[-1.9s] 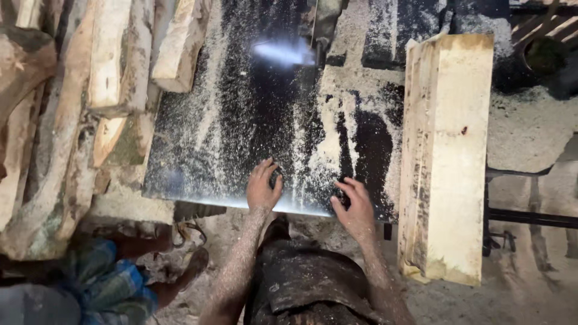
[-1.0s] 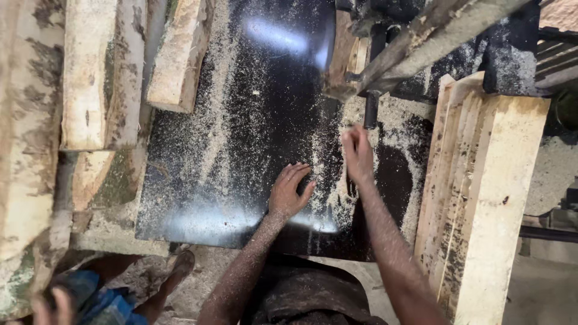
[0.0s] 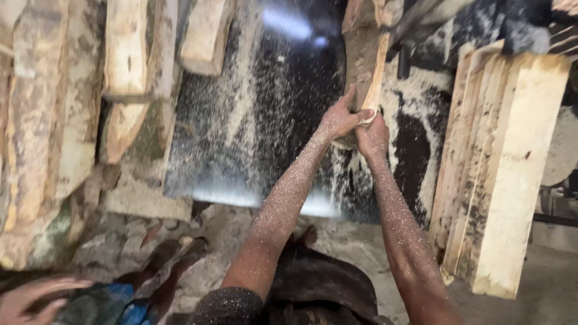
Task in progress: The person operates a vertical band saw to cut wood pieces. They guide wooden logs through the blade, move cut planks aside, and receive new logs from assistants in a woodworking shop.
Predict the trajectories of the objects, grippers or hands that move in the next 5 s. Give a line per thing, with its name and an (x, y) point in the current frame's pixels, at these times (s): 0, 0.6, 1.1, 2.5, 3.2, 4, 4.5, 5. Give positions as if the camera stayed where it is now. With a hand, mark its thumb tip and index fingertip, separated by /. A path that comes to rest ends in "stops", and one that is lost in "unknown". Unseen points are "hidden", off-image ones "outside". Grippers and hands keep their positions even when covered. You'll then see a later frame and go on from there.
brown bark-covered log: (363, 68) (320, 143) (311, 91) hidden (372, 37) (361, 58) (367, 58) (332, 145)
wide pale plank: hidden (343, 150) (352, 190) (516, 189) (525, 198) stops
left hand: (376, 113)/(351, 84) (323, 237)/(304, 194) (320, 161)/(309, 122) (296, 166)/(286, 147) (302, 145)/(288, 128) (309, 138)/(298, 122) (384, 106)/(358, 83) (324, 205)/(296, 182)
right hand: (357, 117)/(364, 119) (310, 242)/(324, 223) (327, 252)/(365, 224) (451, 243)/(506, 227) (332, 185)/(347, 165) (361, 94)/(366, 102) (362, 113)/(369, 113) (332, 223)/(331, 215)

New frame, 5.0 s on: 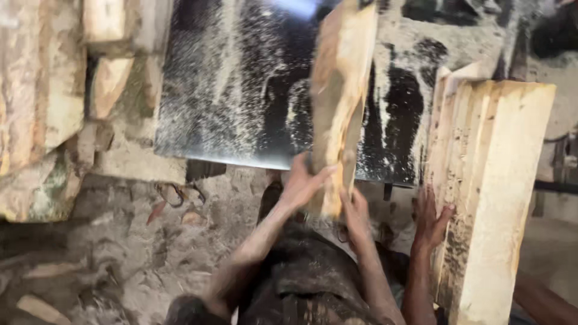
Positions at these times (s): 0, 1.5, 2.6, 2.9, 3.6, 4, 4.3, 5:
rough-edged pale plank: hidden (328, 149) outside hidden hidden hidden hidden hidden
left hand: (333, 168)/(305, 150) (263, 214)/(261, 197) outside (216, 135)/(211, 127) (338, 134)/(314, 110) (329, 158)/(332, 140) (273, 125)/(265, 109) (268, 124)/(253, 107)
right hand: (342, 190)/(340, 183) (356, 195)/(344, 196) (256, 179)/(250, 149) (365, 168)/(362, 163) (362, 215)/(360, 207) (369, 162)/(367, 154) (352, 169)/(361, 151) (346, 160)/(354, 147)

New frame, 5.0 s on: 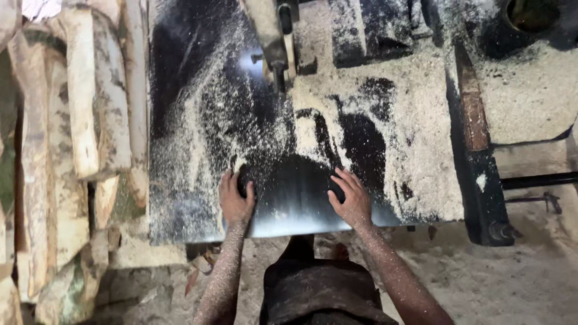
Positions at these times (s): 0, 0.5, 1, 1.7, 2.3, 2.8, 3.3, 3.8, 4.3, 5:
log with green bark: (284, 41) (298, 71) (280, 93) (267, 190) (250, 160) (210, 72) (194, 55) stops
pale plank with wavy edge: hidden hidden hidden hidden (312, 174) (346, 165) (88, 140) hidden hidden hidden
squared log with flared end: hidden hidden hidden hidden hidden (234, 31) (234, 31) (234, 31) (302, 100) (297, 116)
left hand: (251, 182)/(236, 173) (307, 102)/(271, 81) (306, 140)/(266, 112) (289, 289)/(248, 244) (296, 246)/(275, 219) (249, 138)/(228, 122) (89, 174)/(45, 166) (212, 203)/(209, 193) (304, 150)/(265, 131) (319, 174)/(270, 143)
right hand: (330, 193)/(334, 178) (300, 88)/(301, 94) (289, 141)/(286, 128) (277, 282)/(288, 247) (393, 217)/(385, 212) (361, 243)/(382, 209) (221, 242)/(208, 186) (327, 218)/(328, 199) (325, 145)/(323, 137) (300, 170)/(311, 144)

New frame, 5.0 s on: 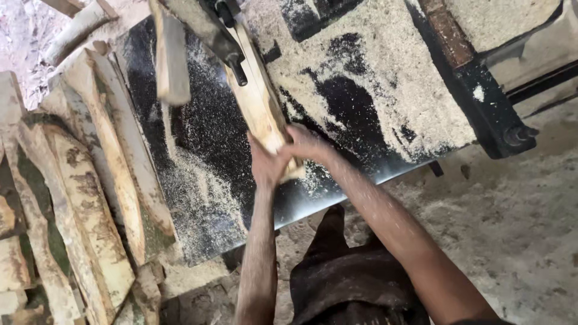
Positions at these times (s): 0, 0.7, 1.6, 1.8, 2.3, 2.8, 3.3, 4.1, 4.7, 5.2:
log with green bark: (170, 50) (170, 50) (170, 50) (170, 50) (216, 61) (257, 70) (256, 93) (230, 118) (160, 65) (160, 65)
squared log with flared end: (260, 99) (223, 160) (170, 85) stops
speckled bark-edged plank: hidden (305, 164) (42, 178) hidden hidden hidden hidden hidden hidden hidden
pale plank with dark knot: hidden hidden hidden hidden hidden hidden hidden (316, 137) (376, 102) (382, 95)
left hand: (297, 150)/(244, 132) (302, 223)/(282, 196) (67, 208)/(56, 208) outside (264, 155)/(257, 149) (276, 86)/(248, 77) (281, 127)/(250, 106) (268, 173)/(242, 152) (264, 180)/(245, 169) (269, 184)/(258, 175)
right hand: (280, 151)/(288, 124) (347, 192)/(356, 186) (174, 194)/(172, 171) (246, 191)/(247, 183) (302, 144)/(306, 139) (273, 105)/(278, 93) (277, 149)/(289, 132) (350, 223)/(367, 175) (385, 183)/(407, 152) (334, 171)/(338, 154)

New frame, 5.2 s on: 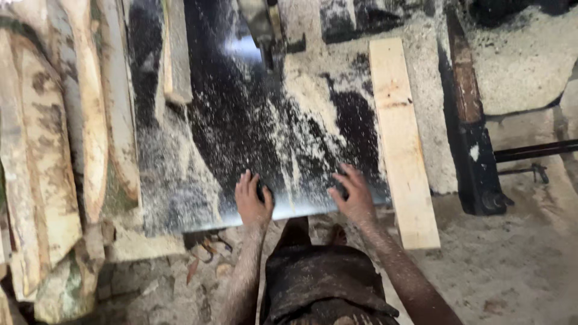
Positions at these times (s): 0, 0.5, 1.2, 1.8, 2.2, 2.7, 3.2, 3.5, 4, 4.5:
log with green bark: (176, 45) (176, 45) (176, 45) (176, 45) (176, 45) (176, 45) (176, 45) (176, 45) (247, 50) (267, 127)
squared log with flared end: (184, 65) (184, 65) (269, 78) (244, 141) (189, 50) (178, 43) stops
pale plank with rounded brown tip: hidden hidden hidden (309, 156) (313, 153) (392, 116) (386, 123) stops
left hand: (265, 189)/(255, 177) (269, 111)/(252, 107) (298, 124)/(258, 96) (281, 203)/(247, 177) (216, 102)/(184, 91) (262, 171)/(246, 159) (275, 156)/(257, 143) (290, 112)/(256, 94) (299, 121)/(263, 93) (311, 230)/(279, 195)
right hand: (333, 189)/(337, 174) (295, 99)/(295, 98) (276, 129)/(280, 114) (337, 200)/(345, 185) (323, 214)/(351, 176) (382, 179)/(409, 149) (341, 160)/(351, 143) (288, 91)/(301, 94) (269, 84)/(278, 88) (280, 190)/(290, 182)

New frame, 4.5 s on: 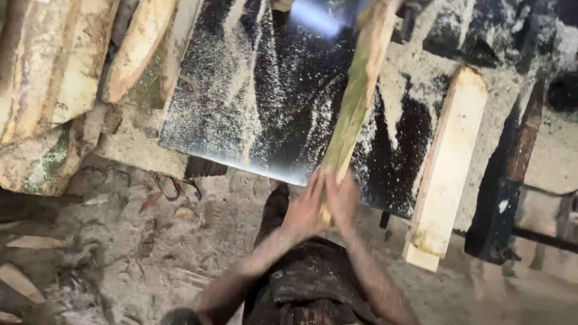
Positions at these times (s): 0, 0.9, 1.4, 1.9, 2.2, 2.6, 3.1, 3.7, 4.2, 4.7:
log with green bark: (359, 104) (268, 127) hidden hidden hidden hidden hidden hidden hidden hidden
narrow orange-edged plank: hidden (367, 145) (359, 143) outside hidden hidden hidden hidden hidden hidden
left hand: (334, 218)/(319, 171) (265, 166)/(262, 159) outside outside (90, 206)/(94, 201) (197, 150)/(200, 141) (309, 123)/(298, 97) (274, 118)/(267, 106) (271, 116)/(263, 105) (284, 125)/(278, 113)
right hand: (329, 169)/(335, 164) (367, 204)/(365, 206) (356, 204)/(358, 201) outside (75, 116)/(82, 111) (331, 168)/(335, 156) (341, 233)/(341, 227) (357, 169)/(360, 166) (365, 158)/(367, 157) (363, 161)/(368, 160)

